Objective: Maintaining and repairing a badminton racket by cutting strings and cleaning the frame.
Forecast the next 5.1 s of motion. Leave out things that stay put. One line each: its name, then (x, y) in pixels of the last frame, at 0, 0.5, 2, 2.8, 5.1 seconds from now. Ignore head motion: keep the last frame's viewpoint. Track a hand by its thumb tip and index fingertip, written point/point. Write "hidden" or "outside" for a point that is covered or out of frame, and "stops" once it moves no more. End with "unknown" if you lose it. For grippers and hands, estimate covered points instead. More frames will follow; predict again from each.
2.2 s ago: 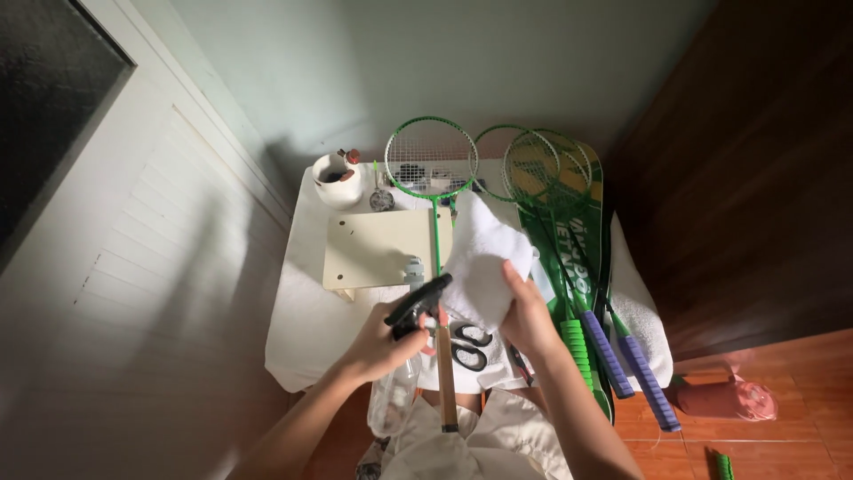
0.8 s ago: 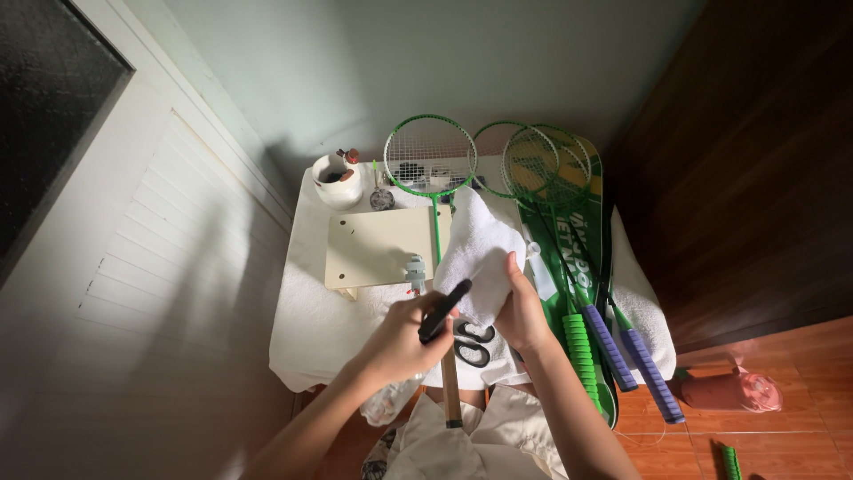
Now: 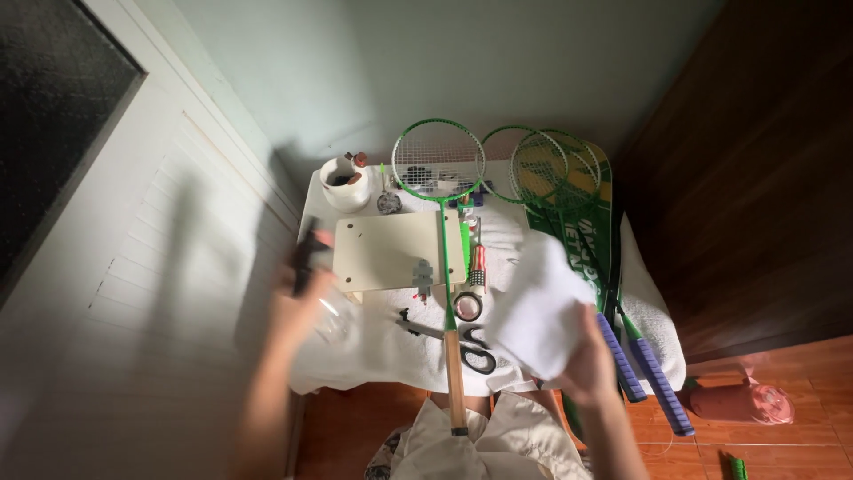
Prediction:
clear spray bottle with black trigger: (324, 296) (300, 266) stops
white cleaning cloth: (540, 307) (685, 367) (498, 225) (495, 276) (582, 162)
green and white badminton racket with bare wooden handle: (443, 207) (443, 207) (524, 205) (527, 201) hidden
left hand: (325, 275)/(327, 258) (299, 242)/(284, 221) (469, 418)/(461, 392) (453, 416)/(441, 394) unknown
right hand: (587, 307)/(556, 296) (692, 370)/(658, 348) (488, 263)/(494, 242) (489, 314)/(479, 292) (620, 128)/(584, 134)

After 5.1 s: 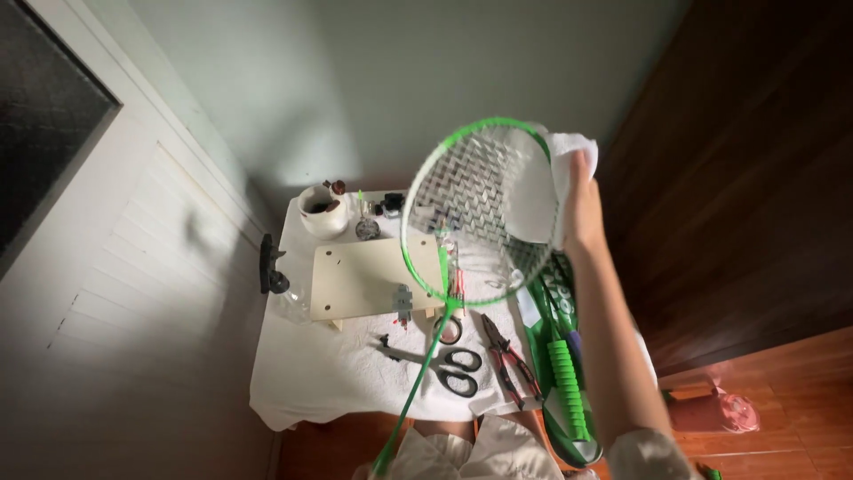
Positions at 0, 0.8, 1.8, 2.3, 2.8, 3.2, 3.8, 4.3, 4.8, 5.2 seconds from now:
white cleaning cloth: (549, 187) (487, 276) (546, 222) (543, 188) (632, 245) (563, 227) (508, 242) (364, 270) (361, 277) (361, 277)
green and white badminton racket with bare wooden handle: hidden hidden hidden hidden (472, 258) (521, 296) (379, 260) (357, 278) (390, 260) (416, 247)
right hand: (582, 156)/(550, 162) (500, 296)/(469, 301) (517, 269)/(531, 226) (523, 199)/(541, 162) (706, 248)/(672, 211) (525, 255)/(559, 204) (553, 222)/(536, 211) (412, 231)/(398, 231) (559, 301)/(545, 289) (533, 306)/(530, 298)

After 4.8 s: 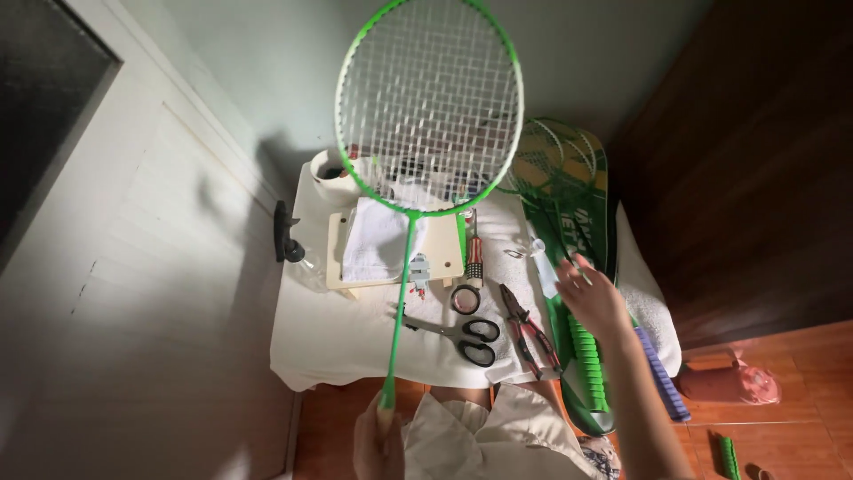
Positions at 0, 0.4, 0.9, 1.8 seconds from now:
green and white badminton racket with bare wooden handle: (412, 223) (440, 210) (417, 217) (445, 222)
left hand: (395, 415)/(379, 393) (423, 409)/(407, 386) (411, 417)/(396, 394) (421, 420)/(407, 396)
right hand: (589, 269)/(575, 256) (560, 274)/(557, 265) (470, 264)/(472, 244) (477, 303)/(484, 278)

